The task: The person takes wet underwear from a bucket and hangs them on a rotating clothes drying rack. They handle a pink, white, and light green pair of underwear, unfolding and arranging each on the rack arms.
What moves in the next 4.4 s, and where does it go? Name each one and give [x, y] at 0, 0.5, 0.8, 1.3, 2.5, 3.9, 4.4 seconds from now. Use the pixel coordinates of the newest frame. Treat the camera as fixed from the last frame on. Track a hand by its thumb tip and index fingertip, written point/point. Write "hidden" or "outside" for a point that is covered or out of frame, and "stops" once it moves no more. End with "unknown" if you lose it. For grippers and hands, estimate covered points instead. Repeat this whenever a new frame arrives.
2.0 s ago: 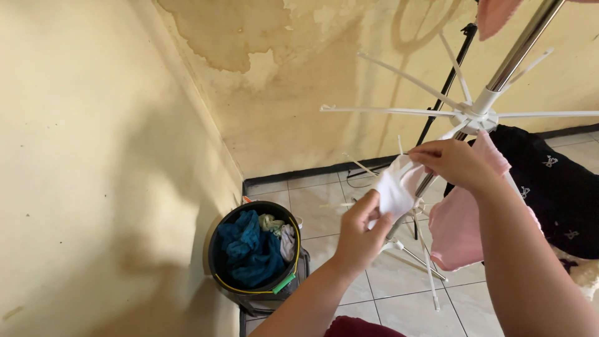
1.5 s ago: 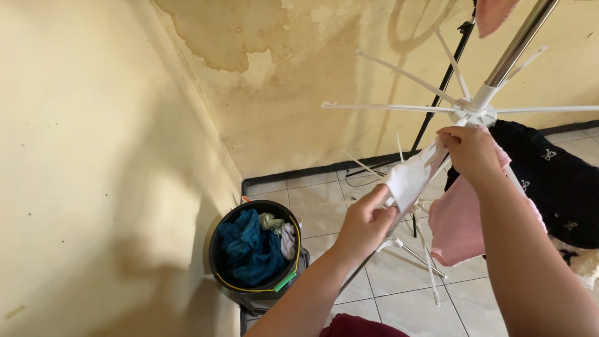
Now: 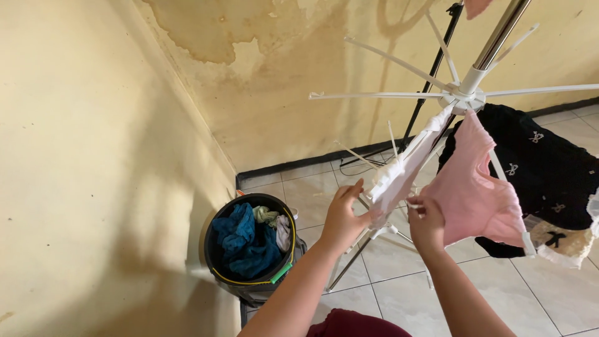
white underwear: [401, 170] [402, 172] [397, 182] [397, 179] [397, 191] [390, 196] [389, 197]
left hand: [381, 210]/[361, 181] [381, 201]/[377, 200] [379, 216]/[379, 227] [383, 217]/[367, 213] [360, 221]/[357, 208] [377, 241]/[367, 230] [379, 241]/[374, 232]
right hand: [413, 208]/[411, 200] [422, 175]/[432, 166] [420, 154]/[417, 163] [397, 196]/[394, 190] [396, 219]/[413, 213] [396, 259]/[401, 253] [403, 258]/[402, 244]

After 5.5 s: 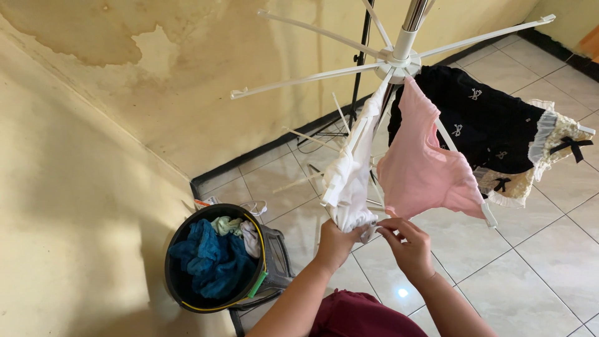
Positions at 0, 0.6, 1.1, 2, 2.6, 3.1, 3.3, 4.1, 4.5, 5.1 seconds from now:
left hand: [369, 225]/[360, 217] [366, 226]/[367, 227] [371, 222]/[365, 216] [370, 227]/[357, 220] [371, 227]/[360, 224] [371, 226]/[362, 225] [384, 237]/[372, 219] [363, 225]/[357, 211] [366, 228]/[358, 211] [344, 226]/[343, 213]
right hand: [379, 230]/[380, 227] [379, 232]/[376, 214] [383, 221]/[383, 206] [376, 237]/[373, 232] [375, 233]/[374, 234] [376, 231]/[375, 232] [378, 229]/[374, 219] [386, 225]/[381, 212] [372, 238]/[371, 238] [367, 243]/[365, 239]

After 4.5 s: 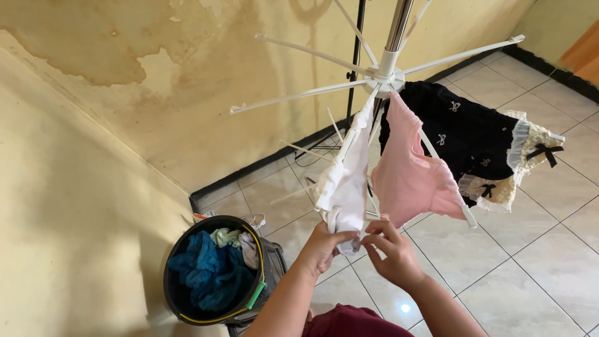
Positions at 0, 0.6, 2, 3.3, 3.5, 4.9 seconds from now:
left hand: [359, 233]/[352, 218] [338, 232]/[337, 220] [360, 231]/[350, 210] [338, 228]/[338, 217] [333, 230]/[322, 219] [342, 210]/[334, 208]
right hand: [365, 243]/[364, 243] [360, 248]/[358, 244] [363, 236]/[364, 237] [366, 209]/[352, 214] [356, 215]/[345, 211] [367, 187]/[367, 180]

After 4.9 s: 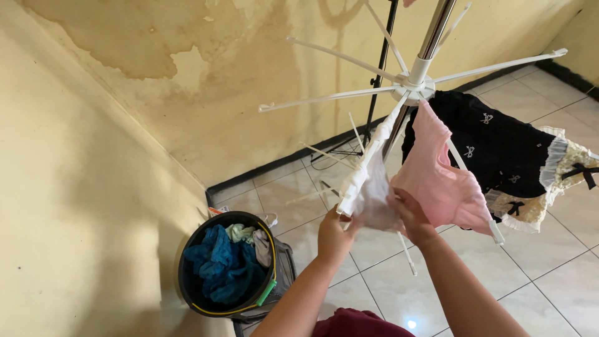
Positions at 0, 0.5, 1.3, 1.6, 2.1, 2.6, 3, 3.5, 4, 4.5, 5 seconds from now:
white underwear: [373, 183] [381, 184] [383, 158] [378, 176] [374, 177] [422, 202] stops
rotating clothes drying rack: [413, 88] [413, 88] [413, 88] [413, 88] [415, 87] [415, 87] [381, 152] stops
left hand: [360, 215]/[351, 213] [327, 211]/[326, 208] [355, 214]/[352, 195] [362, 219]/[359, 202] [380, 222]/[368, 212] [361, 216]/[364, 212] [353, 213]/[358, 213] [325, 221]/[329, 221] [289, 262]/[290, 263] [274, 263]/[274, 261] [269, 255]/[271, 260]
right hand: [386, 195]/[386, 188] [409, 176]/[412, 170] [407, 109]/[411, 108] [395, 132]/[388, 118] [383, 174]/[372, 166] [421, 198]/[421, 194] [452, 184]/[457, 175] [393, 189]/[397, 185] [324, 244]/[323, 236] [303, 246]/[302, 239] [327, 252]/[327, 245]

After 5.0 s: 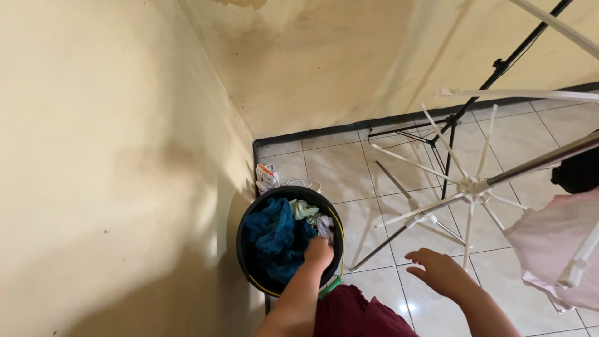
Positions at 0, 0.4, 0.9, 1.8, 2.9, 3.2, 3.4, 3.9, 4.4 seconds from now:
light green underwear: [302, 209] [307, 210] [325, 206] [453, 325] outside outside outside outside outside
left hand: [328, 243]/[328, 247] [315, 219]/[311, 215] [316, 192]/[311, 191] [411, 263]/[403, 249] [533, 323]/[524, 297] [478, 284]/[461, 263] [490, 286]/[470, 267] [530, 311]/[508, 289] [545, 324]/[506, 307]
right hand: [410, 270]/[408, 259] [399, 282]/[397, 273] [370, 266]/[367, 257] [486, 288]/[471, 276] outside [524, 332]/[519, 318] [511, 334]/[508, 323] [556, 325]/[564, 334] outside/[578, 332]

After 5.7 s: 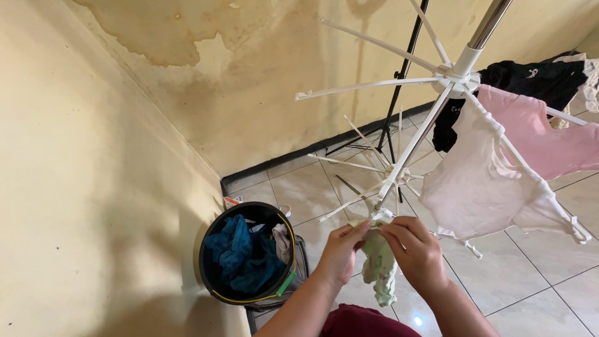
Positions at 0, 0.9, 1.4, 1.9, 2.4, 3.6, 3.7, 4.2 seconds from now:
light green underwear: [378, 257] [375, 244] [365, 246] [362, 241] [365, 243] [362, 238] [369, 230] [371, 238]
left hand: [368, 223]/[368, 233] [375, 234]/[380, 230] [377, 242]/[380, 241] [352, 219]/[358, 223] [371, 233]/[364, 227] [366, 249]/[363, 215] [353, 242]/[359, 205] [328, 217]/[343, 198]
right hand: [384, 231]/[385, 227] [390, 237]/[394, 228] [384, 245]/[379, 236] [378, 238]/[379, 235] [384, 238]/[384, 234] [379, 233]/[386, 225] [405, 222]/[402, 206] [400, 247]/[407, 225]

